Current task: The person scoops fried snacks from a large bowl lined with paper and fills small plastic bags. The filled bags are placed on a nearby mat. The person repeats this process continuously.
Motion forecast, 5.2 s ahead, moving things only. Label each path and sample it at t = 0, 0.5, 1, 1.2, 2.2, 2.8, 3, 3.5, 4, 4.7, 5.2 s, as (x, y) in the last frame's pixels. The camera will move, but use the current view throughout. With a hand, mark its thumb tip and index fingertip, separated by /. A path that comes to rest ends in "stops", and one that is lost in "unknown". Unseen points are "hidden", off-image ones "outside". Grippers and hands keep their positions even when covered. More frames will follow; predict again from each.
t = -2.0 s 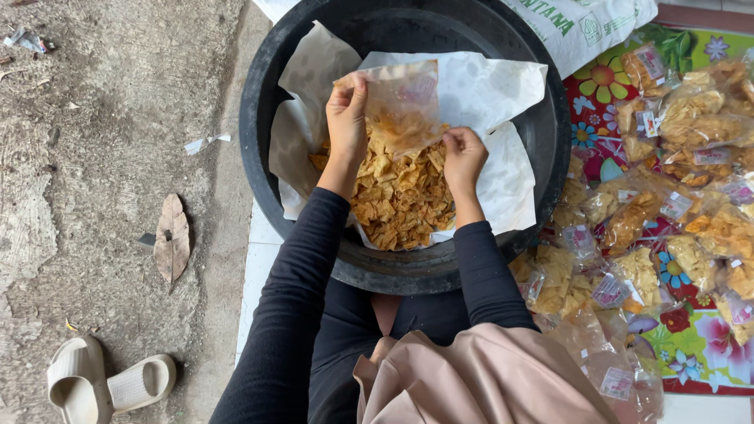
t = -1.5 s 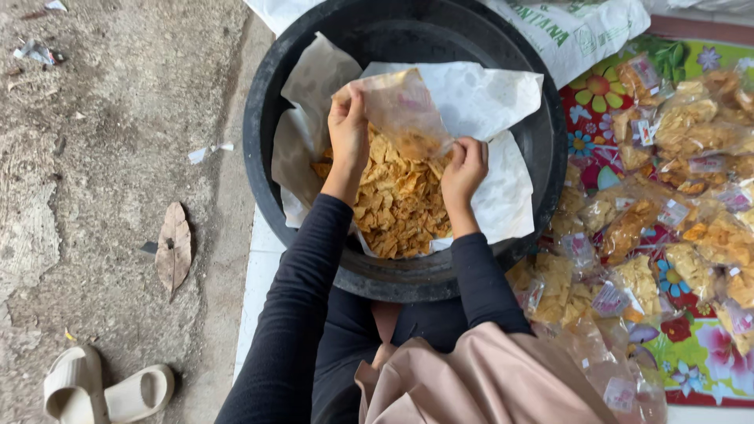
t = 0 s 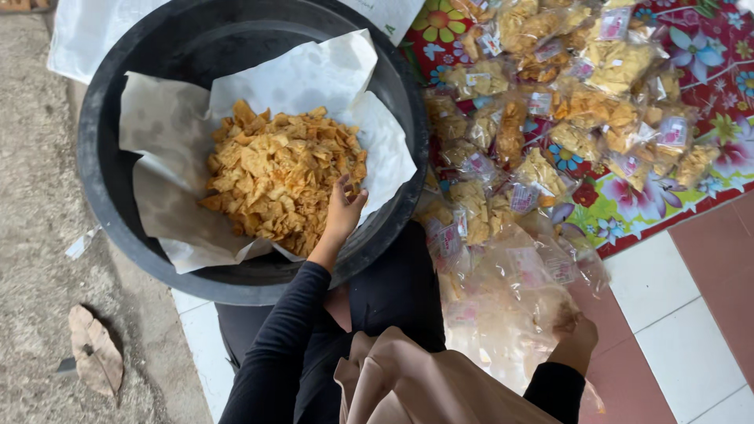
clear plastic bag of chips: (524, 289) (515, 305) hidden hidden hidden hidden hidden hidden hidden hidden hidden
long clear bag of orange chips: (510, 130) (510, 130) (509, 127) (508, 127) (346, 143) (297, 174) (276, 166) (268, 154) (256, 152) (269, 123) (250, 98)
left hand: (366, 192)/(347, 175) (423, 201)/(410, 165) (421, 205)/(410, 170) (420, 209)/(411, 175) (286, 158)/(294, 158) (236, 187)/(244, 184) (226, 191)/(234, 186) (201, 174)/(213, 169) (194, 159)/(200, 161) (220, 108)/(199, 98) (199, 94)/(193, 94)
right hand: (583, 305)/(575, 299) (531, 206)/(556, 208) (481, 151)/(530, 140) (488, 148)/(523, 139) (380, 152)/(362, 132) (356, 117)/(355, 120) (370, 112)/(370, 114) (354, 147)/(356, 145) (320, 162)/(320, 144) (330, 129)/(334, 127) (330, 124)/(335, 124)

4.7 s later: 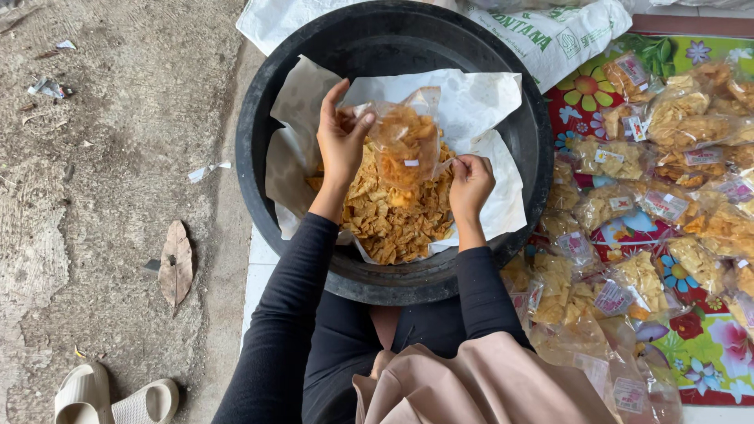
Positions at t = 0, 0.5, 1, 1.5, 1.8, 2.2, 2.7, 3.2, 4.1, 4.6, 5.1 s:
long clear bag of orange chips: (403, 141) (398, 115) (403, 115) (581, 359) (591, 396) (591, 396) hidden hidden hidden hidden hidden
small labeled bag of chips: (662, 203) (662, 203) (662, 203) (662, 203) (662, 203) (662, 203) (657, 221) (687, 260) (500, 242) (478, 207) (493, 172)
left hand: (368, 115)/(355, 100) (359, 99)/(354, 97) (355, 114)/(352, 111) (508, 307)/(510, 297) (521, 264)/(525, 248) (528, 235)/(536, 218) (510, 248)/(527, 238) (516, 241)/(531, 231) (513, 210)/(550, 189) (455, 183)/(469, 175) (447, 152)/(454, 157)
right hand: (450, 163)/(454, 161) (451, 156)/(456, 159) (475, 164)/(478, 166) (650, 393)/(648, 387) outside (662, 304)/(673, 306) (664, 241)/(669, 239) (668, 279)/(681, 279) (531, 222)/(531, 219) (533, 211)/(536, 191) (533, 211)/(520, 193)

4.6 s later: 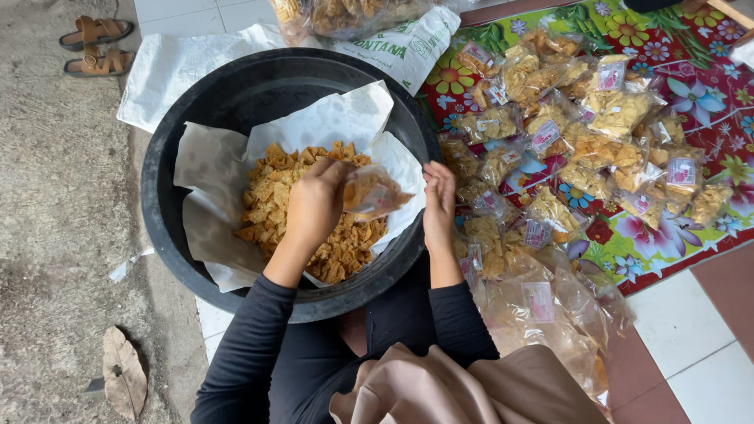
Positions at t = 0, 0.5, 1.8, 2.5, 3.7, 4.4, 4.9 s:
small labeled bag of chips: (375, 193) (386, 165) (327, 151) (390, 140) hidden hidden hidden
clear bag of golden chips: (603, 151) (603, 151) (603, 151) (603, 151) (603, 151) (611, 161) (575, 183)
left hand: (345, 179)/(353, 169) (335, 159)/(344, 162) (306, 186)/(286, 171) (303, 180)/(285, 158) (442, 188)/(444, 168) (430, 198)/(439, 180) (438, 190)/(443, 171)
right hand: (427, 183)/(425, 168) (433, 185)/(418, 175) (348, 111)/(352, 111) (449, 128)/(449, 131) (597, 237)/(604, 236) (597, 161)/(584, 166) (549, 201)/(546, 203)

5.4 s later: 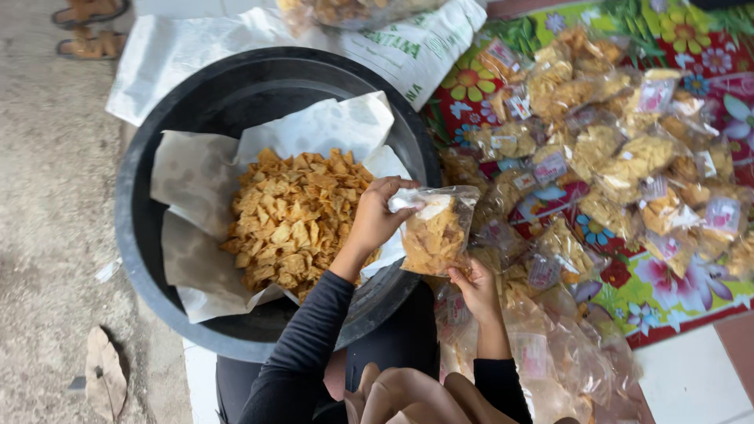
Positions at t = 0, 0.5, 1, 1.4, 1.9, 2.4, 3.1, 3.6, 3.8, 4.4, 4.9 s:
clear bag of golden chips: (435, 230) (347, 236) (354, 210) (325, 192) (313, 195) (285, 200) (462, 185) (567, 371) (554, 355) hidden hidden
clear bag of yellow-orange chips: (580, 94) (580, 94) (580, 94) (580, 94) (580, 94) (580, 94) (580, 94) (580, 94) (580, 94) (580, 94) (560, 108)
pink and white paper label: hidden hidden hidden hidden (259, 207) (262, 220) (264, 197) (498, 338) hidden hidden hidden
left hand: (416, 207)/(410, 180) (320, 210)/(303, 184) (279, 213)/(283, 203) (283, 223)/(287, 211) (274, 225)/(280, 215) (274, 234)/(252, 214) (255, 209)/(251, 210) (488, 302)/(489, 287) (481, 256)/(481, 233) (444, 189)/(447, 168) (440, 196)/(447, 178)
right hand: (452, 270)/(452, 260) (396, 251)/(395, 241) (400, 188)/(406, 182) (331, 165)/(334, 155) (313, 169)/(317, 160) (298, 173)/(301, 168) (512, 215)/(513, 223) (582, 403)/(585, 406) (582, 362)/(590, 367) (556, 114)/(554, 127) (553, 131)/(563, 127)

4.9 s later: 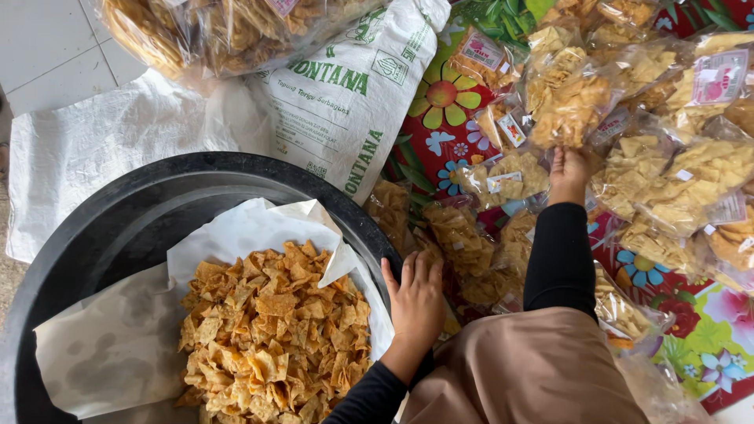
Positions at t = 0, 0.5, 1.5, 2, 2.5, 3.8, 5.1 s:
clear bag of yellow-orange chips: (573, 110) (488, 287) (294, 418) (277, 334) (256, 341) (256, 325) (211, 378)
pink and white paper label: hidden hidden (306, 420) (305, 347) (277, 356) (271, 320) (213, 378)
left hand: (429, 285)/(435, 258) (449, 305)/(419, 255) outside (216, 332)/(229, 323) (226, 331)/(222, 321) (250, 349)/(245, 344) (207, 421)/(203, 421)
right hand: (566, 135)/(580, 127) (505, 325)/(519, 299) (356, 362)/(320, 342) (240, 405)/(245, 380) (199, 409)/(215, 407) (204, 384)/(221, 380) (174, 407)/(181, 417)

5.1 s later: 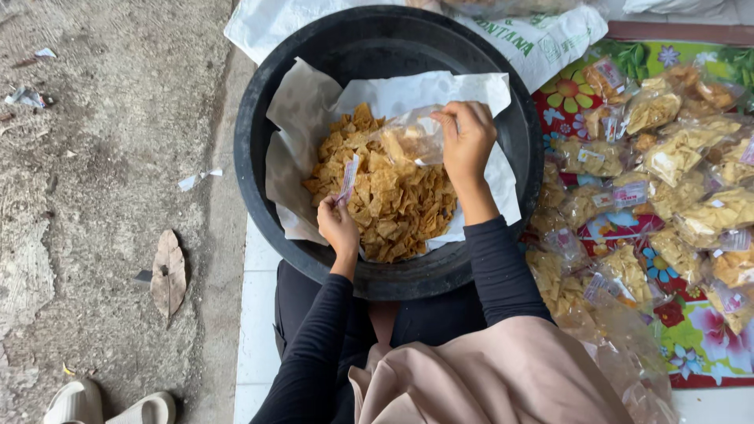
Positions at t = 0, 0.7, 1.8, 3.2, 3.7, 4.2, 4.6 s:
clear bag of yellow-orange chips: (412, 139) (425, 142) (576, 389) (605, 398) hidden hidden hidden
pink and white paper label: (349, 179) (364, 178) (516, 307) (513, 301) stops
pink-labeled bag of orange chips: (733, 264) (733, 264) (733, 264) (733, 264) (733, 277) (723, 269) outside
left hand: (340, 198)/(335, 198) (355, 200)/(351, 201) (532, 354)/(555, 337) (469, 271)/(486, 245) (527, 261)/(538, 241) (538, 257)/(551, 238) (586, 256)/(580, 230)
right hand: (436, 112)/(445, 114) (457, 122)/(462, 125) outside outside (719, 292)/outside (732, 287)/outside outside

